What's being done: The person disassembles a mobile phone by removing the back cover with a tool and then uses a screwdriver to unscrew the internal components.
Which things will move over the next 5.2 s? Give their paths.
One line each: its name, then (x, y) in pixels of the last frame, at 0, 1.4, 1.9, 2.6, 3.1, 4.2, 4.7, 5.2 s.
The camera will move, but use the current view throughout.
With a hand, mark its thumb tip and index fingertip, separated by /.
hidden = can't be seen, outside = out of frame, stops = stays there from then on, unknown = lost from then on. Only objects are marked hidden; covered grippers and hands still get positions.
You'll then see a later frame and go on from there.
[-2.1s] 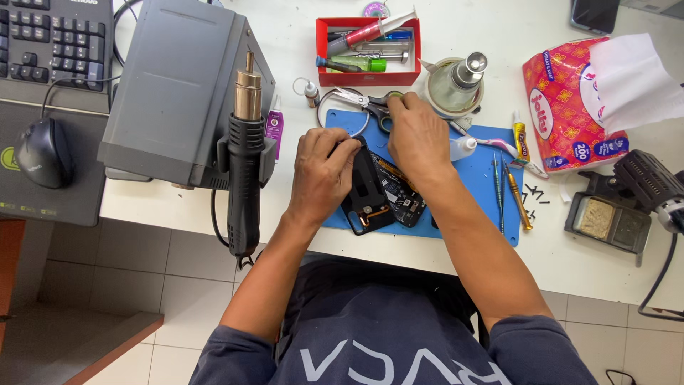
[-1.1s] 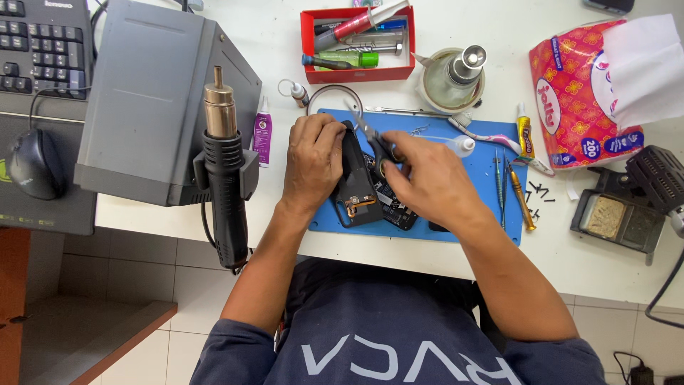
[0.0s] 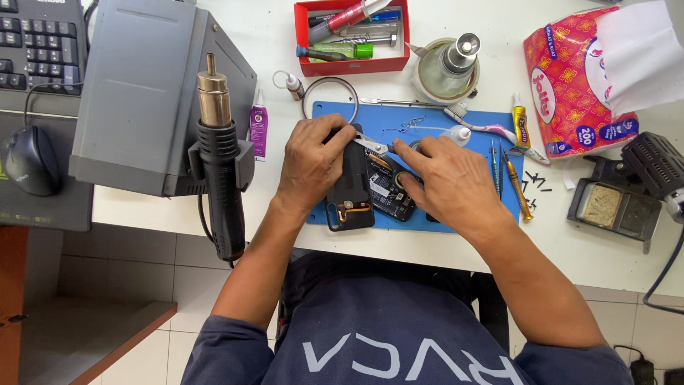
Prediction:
scissors with black and green handles: (389, 152) (399, 168) (406, 172) (425, 172) (431, 176) (446, 167) (451, 173) (457, 179)
black phone back cover: (349, 182) (350, 202) (353, 200) (370, 193) (372, 205) (393, 176) (396, 179) (404, 185)
left hand: (344, 134)/(353, 135) (373, 154)/(376, 157) (381, 156)/(385, 160) (357, 161)/(378, 109) (369, 165)/(379, 102) (392, 201)/(392, 143) (392, 210)/(395, 150) (389, 212)/(403, 153)
right hand: (405, 176)/(395, 143) (415, 190)/(408, 159) (424, 192)/(415, 168) (439, 193)/(434, 163) (447, 193)/(437, 166) (454, 190)/(460, 160) (468, 191)/(461, 170) (466, 201)/(466, 172)

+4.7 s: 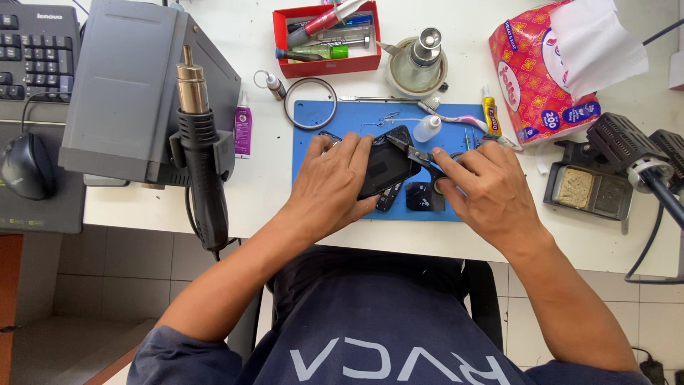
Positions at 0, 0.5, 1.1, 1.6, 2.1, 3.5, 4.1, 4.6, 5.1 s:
scissors with black and green handles: (426, 160) (432, 165) (446, 176) hidden hidden (442, 174) (437, 166) stops
black phone back cover: (374, 167) (381, 172) (374, 169) (379, 175) (376, 173) (367, 165) (374, 174) (373, 178) (373, 182)
black adhesive strip: hidden hidden hidden hidden hidden (392, 121) (402, 136) (426, 146) (417, 151)
left hand: (372, 198)/(371, 138) (370, 200)/(378, 140) (361, 202)/(371, 143) (362, 206)/(378, 154) (368, 199)/(374, 145) (355, 193)/(363, 136) (358, 201)/(378, 152) (359, 203)/(383, 158) (360, 206)/(385, 165)
right hand: (444, 177)/(436, 156) (442, 186)/(440, 157) (460, 197)/(459, 176) (403, 160)/(407, 139) (397, 151)/(402, 150) (455, 195)/(456, 176) (451, 183)/(445, 155) (449, 179)/(437, 154) (457, 177)/(443, 161)

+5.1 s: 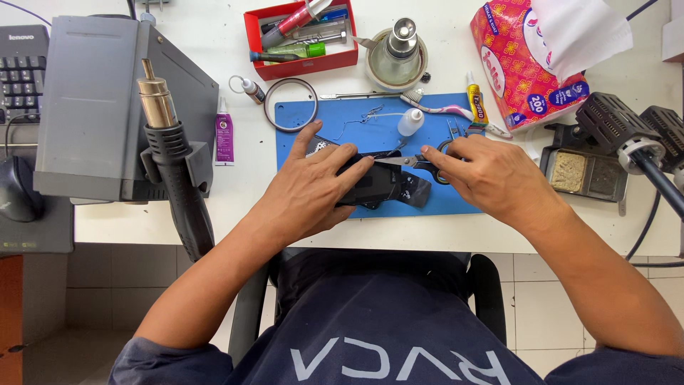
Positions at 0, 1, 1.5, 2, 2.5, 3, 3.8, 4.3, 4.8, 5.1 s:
scissors with black and green handles: (420, 161) (426, 168) (449, 163) (447, 177) (424, 149) stops
black phone back cover: (357, 180) (364, 184) (353, 169) (359, 150) (363, 156) (394, 175) (388, 182) (377, 181) (363, 197) (374, 192)
black adhesive strip: (400, 145) (409, 146) (436, 147) (439, 163) (414, 168) (487, 174) (490, 168) stops
left hand: (347, 205)/(368, 162) (358, 210)/(377, 137) (343, 202)/(351, 126) (356, 186)/(347, 110) (363, 189)/(351, 115) (385, 208)/(397, 136) (372, 213)/(392, 145) (356, 208)/(350, 144) (346, 225)/(335, 158) (359, 221)/(360, 148)
right hand: (444, 169)/(428, 153) (431, 180)/(420, 157) (463, 179)/(448, 159) (444, 199)/(449, 192) (420, 163)/(418, 159) (474, 159)/(476, 155) (389, 209)/(398, 161) (394, 207)/(396, 158) (390, 225)/(387, 190) (395, 228)/(393, 176)

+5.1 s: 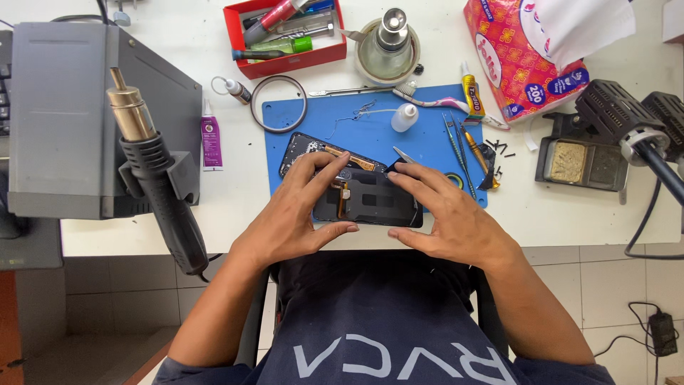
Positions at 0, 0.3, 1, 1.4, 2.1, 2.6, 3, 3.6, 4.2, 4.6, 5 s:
scissors with black and green handles: (422, 168) (423, 176) (425, 147) (434, 166) stops
black phone back cover: (369, 197) (347, 195) (334, 210) (317, 211) (285, 172) (290, 166) (277, 184) (292, 176) (293, 164) (304, 172) (304, 172)
opened phone body: (331, 160) (331, 160) (331, 160) (321, 167) (339, 186) (382, 198) (370, 193) (367, 195) (361, 190) (371, 187) (366, 188)
left hand: (355, 227)/(353, 152) (331, 226)/(316, 154) (320, 239)/(310, 167) (309, 239)/(301, 171) (292, 208)/(220, 160) (306, 193)/(250, 162) (298, 206)/(249, 184) (319, 198)/(271, 192) (327, 189)/(273, 180) (284, 130)/(279, 130) (282, 133)/(286, 133)
right hand: (392, 232)/(388, 178) (425, 193)/(428, 158) (408, 179)/(410, 153) (358, 174)/(354, 152) (347, 198)/(352, 164) (411, 228)/(418, 174) (399, 224)/(411, 159) (393, 219)/(401, 150) (378, 215)/(391, 145) stops

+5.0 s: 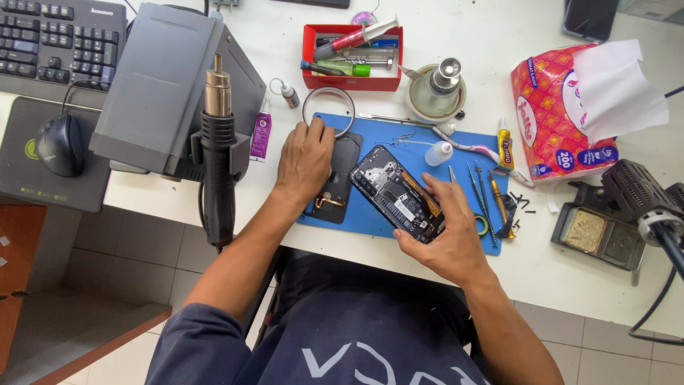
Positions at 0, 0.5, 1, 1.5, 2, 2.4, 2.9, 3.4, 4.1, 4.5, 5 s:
opened phone body: (400, 196) (396, 198) (396, 199) (396, 197) (407, 187) (395, 191) (382, 184) (392, 198) (410, 209) (412, 211) (407, 207)
thin tape roll: (328, 111) (326, 114) (344, 106) (356, 95) stops
gold screwdriver: (499, 201) (499, 201) (499, 201) (499, 201) (499, 201) (499, 201) (499, 201) (499, 201) (497, 189) (490, 188) (560, 184)
left hand: (323, 141)/(327, 141) (323, 140)/(327, 141) (334, 137)/(338, 138) (346, 129)/(355, 120) (357, 187)/(341, 159) (351, 185)/(333, 161) (369, 183)/(353, 145) (378, 189)/(367, 149) (398, 199)/(391, 160) (399, 200)/(393, 162) (394, 198)/(385, 158)
right hand: (396, 236)/(423, 175) (393, 241)/(421, 179) (393, 239)/(419, 179) (391, 238)/(417, 179) (397, 225)/(436, 171) (387, 228)/(424, 175) (395, 225)/(420, 191) (426, 213)/(438, 185) (497, 200)/(497, 195) (491, 201)/(494, 190) (565, 184)/(577, 178)

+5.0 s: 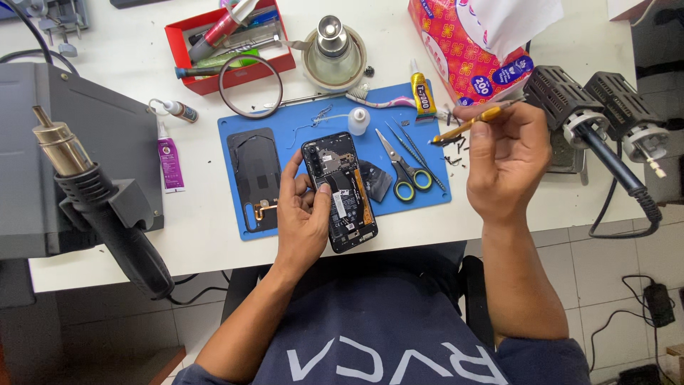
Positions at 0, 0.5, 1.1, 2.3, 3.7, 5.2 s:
scissors with black and green handles: (402, 167) (402, 167) (411, 146) (444, 145) (432, 153) hidden
opened phone body: (340, 192) (325, 192) (351, 197) (362, 176) (355, 180) (355, 180)
gold screwdriver: (470, 124) (386, 166) (407, 154) (434, 163) (443, 151) (396, 153)
square black film piece: (374, 180) (374, 180) (374, 180) (374, 180) (387, 156) (314, 115)
left hand: (325, 187)/(302, 149) (309, 189)/(280, 150) (333, 191)/(314, 153) (384, 214)/(368, 144) (357, 165)/(363, 171) (294, 119)/(300, 112)
right hand: (476, 122)/(487, 111) (360, 193)/(392, 162) (400, 168)/(411, 150) (421, 170)/(425, 148) (443, 155)/(439, 129) (391, 161)/(388, 137)

